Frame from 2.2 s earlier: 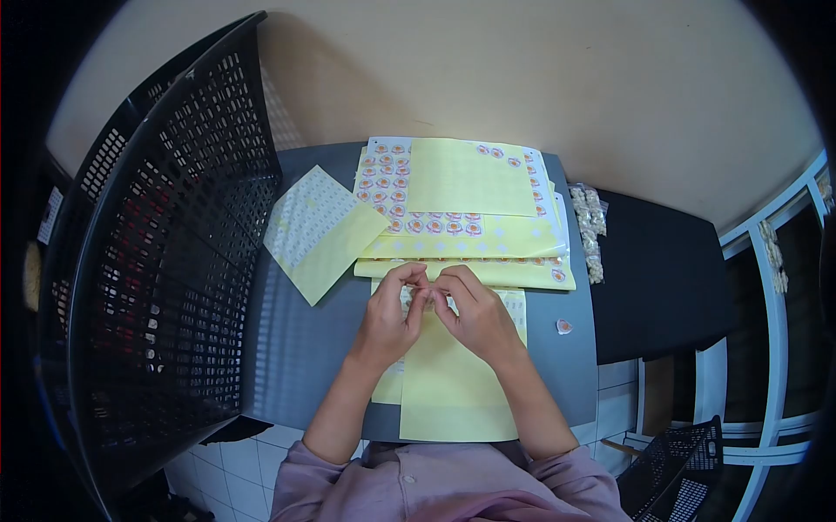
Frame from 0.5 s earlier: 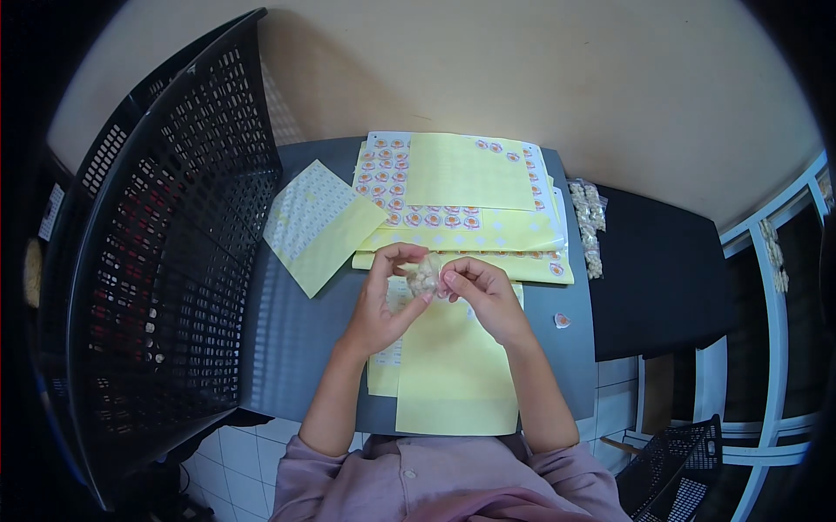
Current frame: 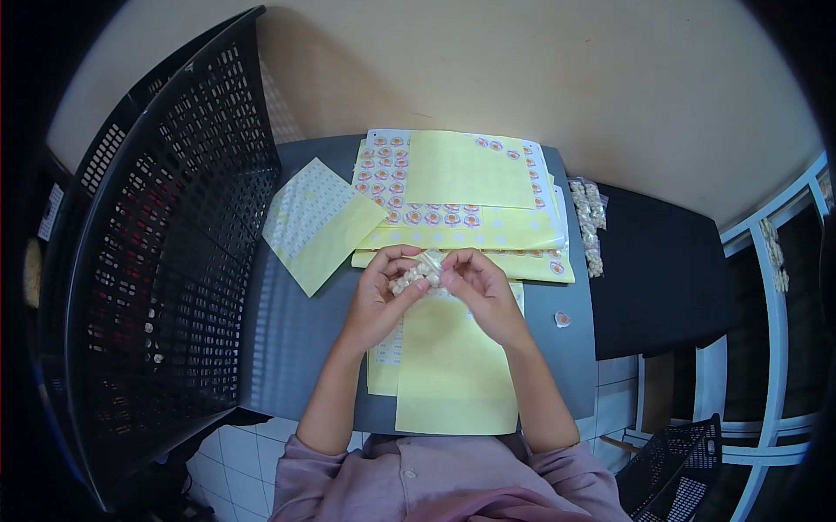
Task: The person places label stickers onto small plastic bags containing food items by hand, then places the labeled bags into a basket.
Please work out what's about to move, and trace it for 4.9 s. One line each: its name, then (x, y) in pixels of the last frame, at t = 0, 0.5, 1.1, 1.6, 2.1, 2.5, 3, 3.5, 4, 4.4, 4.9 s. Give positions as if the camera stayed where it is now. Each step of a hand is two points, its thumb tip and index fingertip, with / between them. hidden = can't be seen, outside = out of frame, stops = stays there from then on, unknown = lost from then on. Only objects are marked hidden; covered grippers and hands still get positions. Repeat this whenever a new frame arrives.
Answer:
left hand: (425, 284)/(417, 250) (424, 276)/(415, 265) (420, 276)/(423, 289) (420, 276)/(423, 288) (410, 272)/(407, 269) (425, 280)/(421, 278) (423, 287)/(423, 284) (420, 283)/(418, 280) (423, 282)/(421, 276) (416, 288)/(414, 281) unknown
right hand: (443, 273)/(443, 266) (445, 280)/(443, 279) (434, 287)/(434, 282) (436, 280)/(439, 278) (439, 281)/(438, 273) (439, 280)/(437, 274) (438, 287)/(440, 285) (437, 286)/(442, 280) (436, 285)/(442, 281) (431, 291)/(434, 283) unknown

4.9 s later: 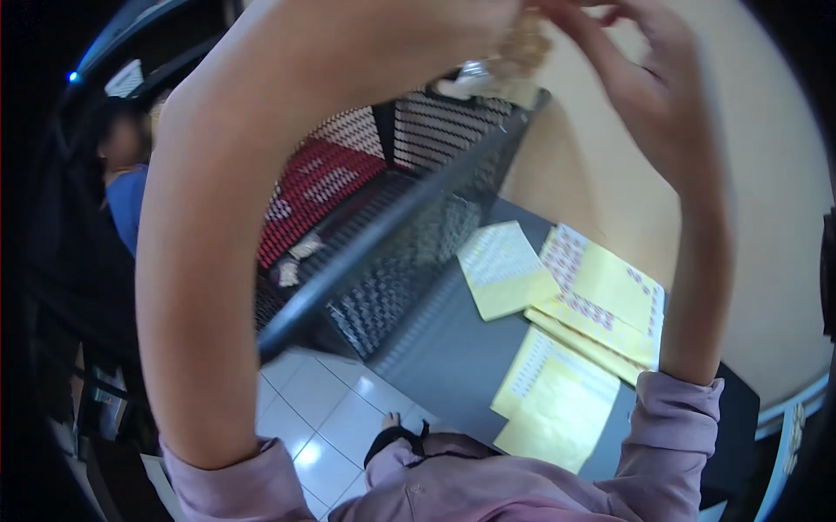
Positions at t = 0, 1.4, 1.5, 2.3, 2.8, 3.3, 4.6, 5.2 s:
small clear zip bag of white snacks: (520, 55) (209, 181) (207, 177) (208, 172) (206, 179) (201, 158) (143, 360) (192, 372)
left hand: (473, 7)/outside (202, 173)/(199, 168) (203, 167)/(199, 162) (203, 164)/(201, 163) (202, 171)/(199, 167) (196, 159)/(202, 147) (142, 359)/(154, 374) (189, 376)/(188, 382)
right hand: (561, 15)/outside (214, 167)/(221, 158) (212, 165)/(218, 156) (217, 157)/(221, 150) (212, 167)/(218, 157) (209, 134)/(213, 130) (139, 379)/(150, 380) (196, 367)/(200, 363)

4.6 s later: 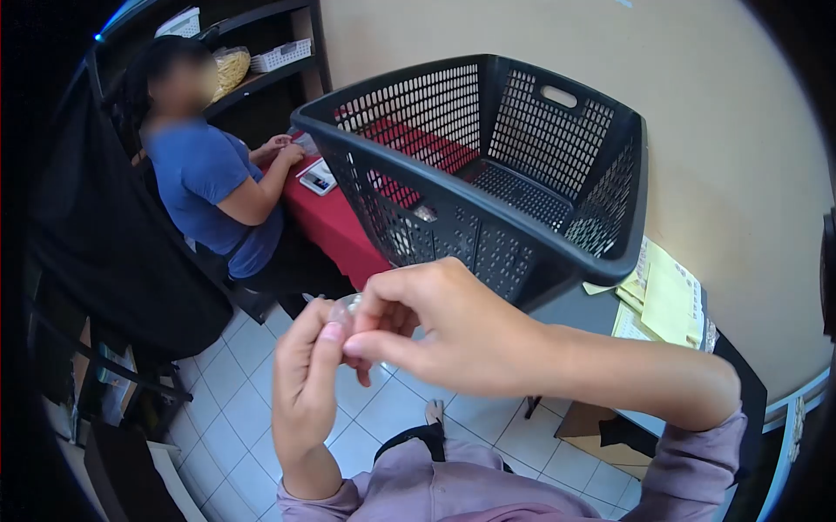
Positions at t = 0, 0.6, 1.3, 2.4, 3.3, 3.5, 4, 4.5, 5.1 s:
small clear zip bag of white snacks: (347, 317) (357, 341) (265, 248) (268, 221) (484, 377) (519, 385) (559, 374) (570, 359) (602, 369)
left hand: (333, 317)/(354, 339) (347, 347)/(342, 356) (273, 251)/(272, 246) (274, 228)/(269, 218) (487, 379)/(485, 361) (510, 376)/(512, 365) (554, 362)/(554, 355) (563, 345)/(559, 341) (586, 355)/(583, 351)
right hand: (353, 346)/(371, 346) (369, 333)/(378, 327) (274, 240)/(273, 234) (277, 202)/(281, 203) (500, 372)/(504, 358) (528, 378)/(534, 364) (565, 363)/(570, 358) (582, 348)/(588, 349) (619, 355)/(620, 355)

